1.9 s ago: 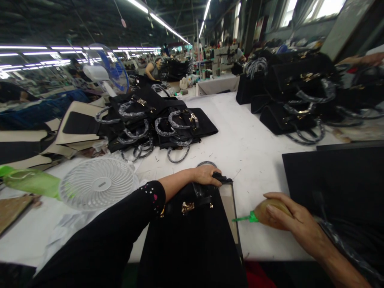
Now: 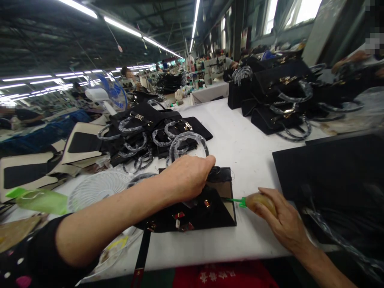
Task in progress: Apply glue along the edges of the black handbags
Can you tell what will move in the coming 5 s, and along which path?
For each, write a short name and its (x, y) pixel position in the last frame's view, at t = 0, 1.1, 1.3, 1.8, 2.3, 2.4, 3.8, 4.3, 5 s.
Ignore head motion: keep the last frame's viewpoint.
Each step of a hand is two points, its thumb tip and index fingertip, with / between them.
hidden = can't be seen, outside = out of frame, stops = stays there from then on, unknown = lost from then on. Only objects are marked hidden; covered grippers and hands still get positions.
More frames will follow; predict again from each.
black handbag with wrapped handles: (192, 204) (186, 202) (187, 202) (188, 202) (188, 207) (188, 206) (195, 195) stops
glue bottle with green nozzle: (258, 203) (248, 197) (249, 194) (253, 197) (252, 210) (253, 204) (257, 204) (263, 202) (264, 202)
left hand: (199, 177)/(205, 171) (193, 164)/(198, 164) (194, 165)/(199, 165) (194, 167)/(199, 168) (195, 172)/(199, 177) (195, 172)/(199, 177) (185, 189)/(198, 186) (187, 195)/(203, 190) (187, 207)/(204, 199)
right hand: (259, 203)/(258, 192) (249, 194)/(247, 186) (250, 193)/(247, 185) (251, 193)/(248, 187) (251, 201)/(248, 196) (254, 200)/(251, 194) (258, 202)/(256, 194) (264, 200)/(263, 193) (267, 199)/(266, 192)

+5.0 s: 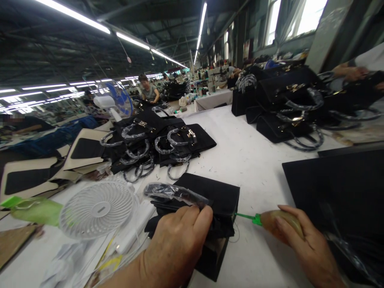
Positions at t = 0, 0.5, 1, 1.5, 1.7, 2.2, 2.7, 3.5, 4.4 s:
glue bottle with green nozzle: (277, 222) (273, 219) (269, 219) (271, 220) (274, 218) (270, 223) (273, 228) (276, 247) (280, 265)
left hand: (189, 230)/(209, 219) (185, 237)/(207, 219) (183, 246)/(205, 224) (185, 249)/(206, 229) (187, 247)/(207, 226) (187, 242)/(206, 223) (190, 242)/(209, 223) (191, 243)/(208, 226) (194, 242)/(209, 229)
right hand: (281, 220)/(279, 210) (275, 217)/(274, 207) (274, 215)/(272, 207) (272, 217)/(270, 207) (275, 215)/(273, 206) (274, 219)/(271, 211) (276, 225)/(273, 216) (277, 236)/(272, 225) (281, 260)/(274, 242)

